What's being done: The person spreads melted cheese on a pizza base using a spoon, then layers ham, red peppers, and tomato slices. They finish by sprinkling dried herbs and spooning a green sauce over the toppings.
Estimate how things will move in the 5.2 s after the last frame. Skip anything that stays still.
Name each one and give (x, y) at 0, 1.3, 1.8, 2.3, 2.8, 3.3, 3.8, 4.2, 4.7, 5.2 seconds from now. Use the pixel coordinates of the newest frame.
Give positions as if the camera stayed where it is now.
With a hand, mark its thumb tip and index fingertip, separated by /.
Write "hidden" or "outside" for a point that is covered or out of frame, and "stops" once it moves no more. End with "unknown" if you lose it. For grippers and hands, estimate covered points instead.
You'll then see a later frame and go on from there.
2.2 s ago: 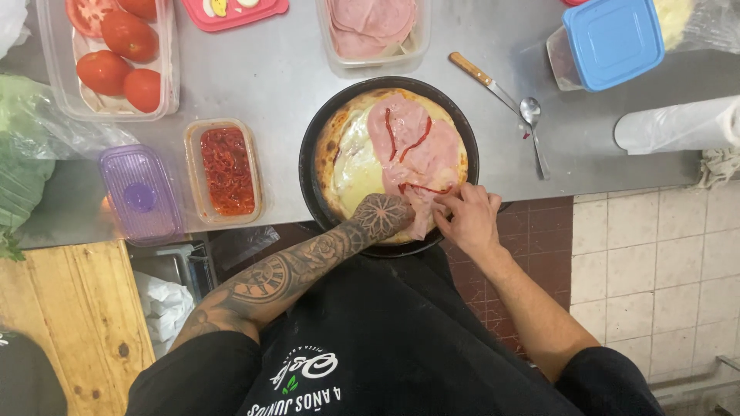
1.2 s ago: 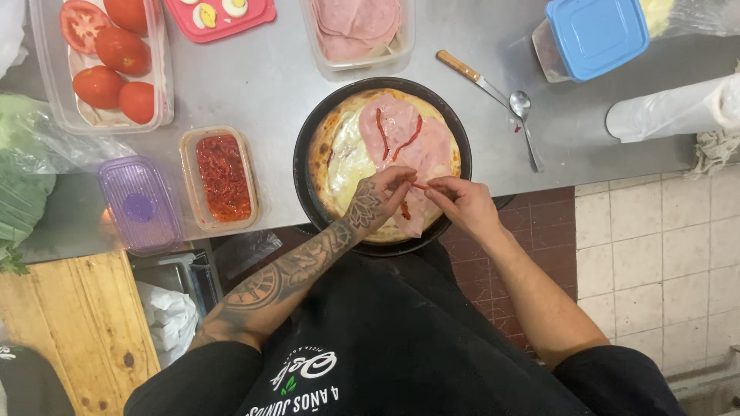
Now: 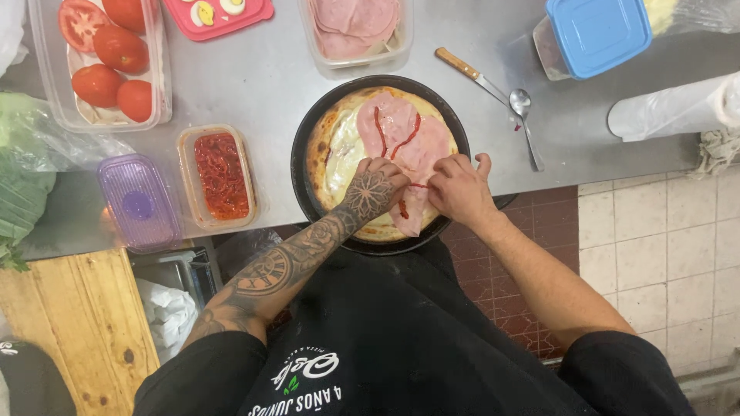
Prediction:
red pepper strip: hidden hidden hidden (196, 168) (301, 169) (411, 137) (406, 139) (405, 141) (411, 143) (418, 145)
left hand: (406, 186)/(402, 184) (185, 207)/(182, 203) (165, 219)/(160, 211) (159, 191)/(163, 175) (276, 184)/(276, 166) (403, 151)/(395, 153) (400, 151)/(395, 149) (396, 174)/(392, 160) (405, 206)/(387, 207) (222, 196)/(207, 177)
right hand: (430, 191)/(435, 185) (263, 192)/(257, 187) (215, 176)/(211, 171) (171, 181)/(171, 174) (296, 174)/(292, 166) (423, 129)/(422, 124) (424, 127)/(418, 119) (426, 141)/(423, 127) (387, 148)/(388, 135) (245, 2)/outside

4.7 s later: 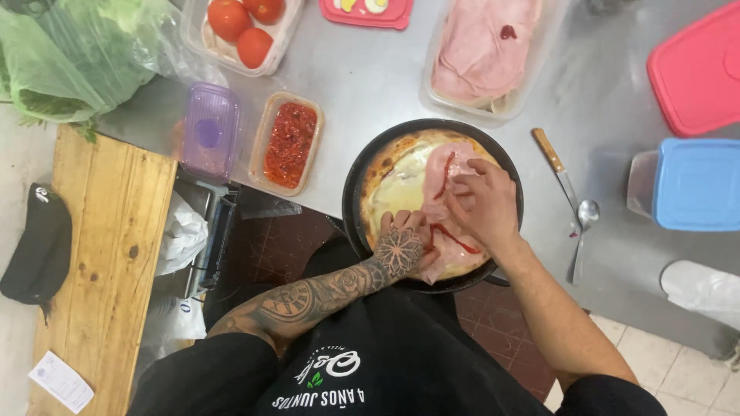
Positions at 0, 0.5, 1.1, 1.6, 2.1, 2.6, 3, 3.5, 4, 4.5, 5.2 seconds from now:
tomato slice: hidden outside outside outside (505, 181) (469, 220) (475, 216) stops
tomato slice: hidden hidden hidden hidden hidden hidden hidden outside (434, 88) (399, 110) outside
torn tomato piece: hidden hidden outside outside hidden hidden hidden hidden (432, 124) (385, 137) outside
left hand: (434, 253)/(417, 244) (284, 167)/(281, 144) (225, 176)/(227, 165) (231, 182)/(231, 168) (298, 107)/(302, 92) (368, 3)/outside outside outside (426, 36)/(430, 34) (379, 103)/(379, 74) outside
right hand: (446, 194)/(454, 184) (390, 10)/outside outside outside (508, 181)/(520, 168) (477, 226)/(488, 212) (469, 233)/(492, 219) (479, 266)/(493, 265) (430, 179)/(460, 155) (379, 118)/(388, 118) outside

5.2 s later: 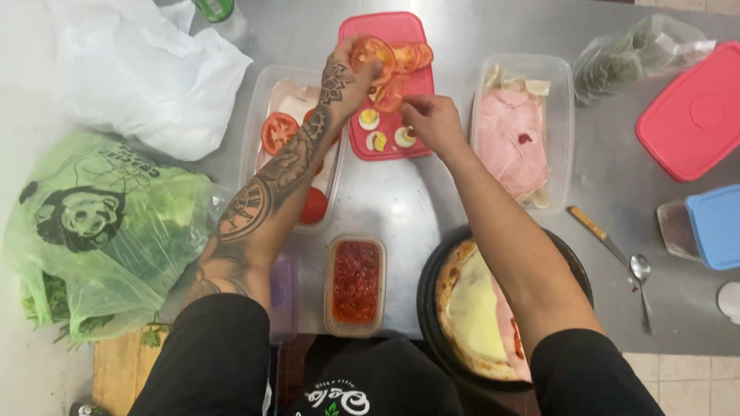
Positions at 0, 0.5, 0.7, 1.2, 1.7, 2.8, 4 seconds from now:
tomato slice: hidden (392, 52) (406, 13) (598, 322) (549, 345) (532, 337) (532, 337)
tomato slice: hidden hidden hidden (354, 60) hidden (526, 263) (530, 268)
tomato slice: (371, 59) (334, 53) (321, 51) (321, 51) (321, 51) hidden hidden
torn tomato piece: (390, 95) (371, 76) stops
left hand: (381, 61)/(374, 41) (346, 45)/(330, 7) (357, 46)/(354, 20) (418, 85)/(399, 53) (387, 45)/(375, 43) (528, 259)/(522, 248) (517, 239)/(516, 224)
right hand: (407, 109)/(404, 104) (395, 52)/(405, 41) (411, 25)/(418, 27) (612, 335)/(610, 337) (555, 355)/(552, 351) (565, 288)/(568, 277) (541, 262)/(540, 255)

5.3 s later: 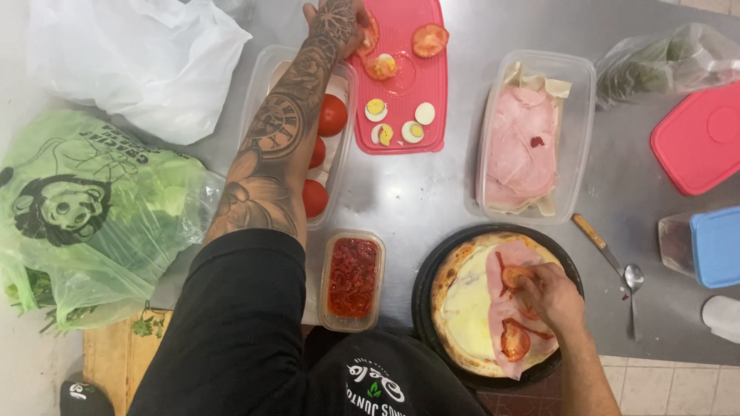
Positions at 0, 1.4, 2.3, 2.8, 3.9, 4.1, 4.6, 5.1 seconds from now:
tomato slice: (517, 277) (589, 277) (536, 259) stops
tomato slice: hidden hidden (322, 44) (319, 21) (348, 38) (392, 76) (526, 305) (512, 294)
right hand: (522, 280)/(530, 275) (592, 290)/(589, 289) (523, 281)/(529, 293) (505, 285)/(510, 294) (390, 30)/(398, 42) (429, 73)/(418, 61) (543, 305)/(544, 290) (538, 288)/(535, 278)

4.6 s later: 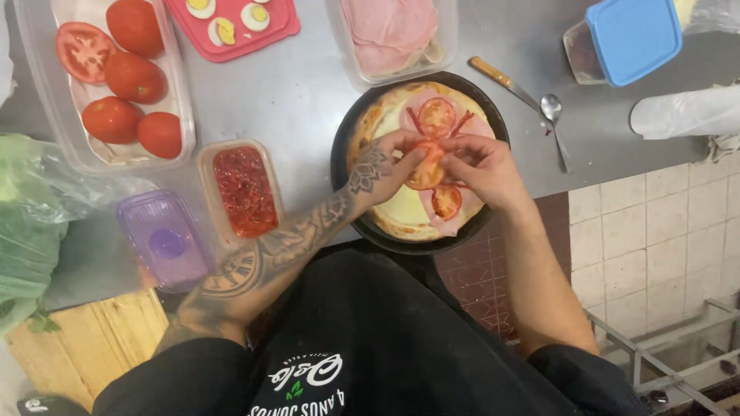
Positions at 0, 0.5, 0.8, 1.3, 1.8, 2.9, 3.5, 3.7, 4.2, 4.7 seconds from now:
herb container with teal lid: hidden hidden hidden hidden hidden hidden hidden (554, 219) (513, 252) (592, 229)
left hand: (423, 144)/(423, 134) (415, 156)/(412, 148) (417, 151)/(414, 142) (415, 149)/(409, 141) (441, 166)/(430, 147) (374, 219)/(351, 205) (474, 249)/(443, 213) (546, 251)/(499, 186) (448, 221)/(443, 202) (426, 147)/(414, 141)
right hand: (440, 160)/(440, 145) (449, 151)/(445, 142) (461, 126)/(460, 115) (448, 128)/(451, 117) (461, 176)/(458, 162) unknown

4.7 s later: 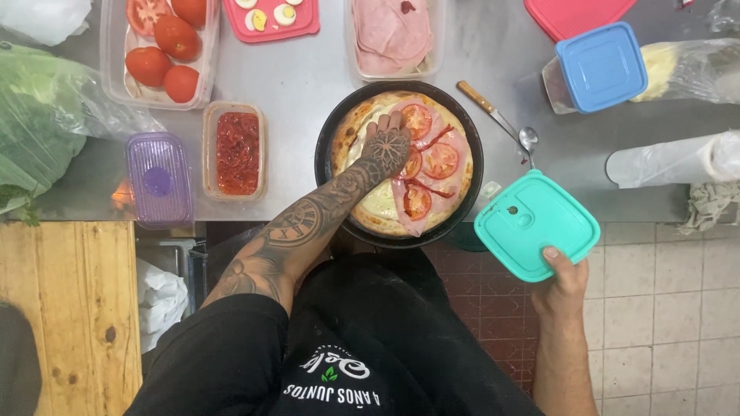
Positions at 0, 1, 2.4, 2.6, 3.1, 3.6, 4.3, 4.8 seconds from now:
herb container with teal lid: (536, 226) (532, 186) (494, 175) (486, 143) (475, 79) (484, 151) (491, 120) (490, 144)
left hand: (410, 148)/(400, 141) (432, 217)/(417, 181) (328, 237)/(322, 222) (318, 240)/(309, 224) (288, 250)/(274, 232) (279, 252)/(265, 236) (262, 256)/(245, 237) (296, 238)/(282, 216)
right hand: (545, 244)/(560, 217) (538, 207)/(562, 172) (479, 201)/(551, 163) (475, 167)/(543, 123) (461, 109)/(530, 64) (469, 179)/(529, 126) (480, 144)/(547, 97) (476, 166)/(550, 128)

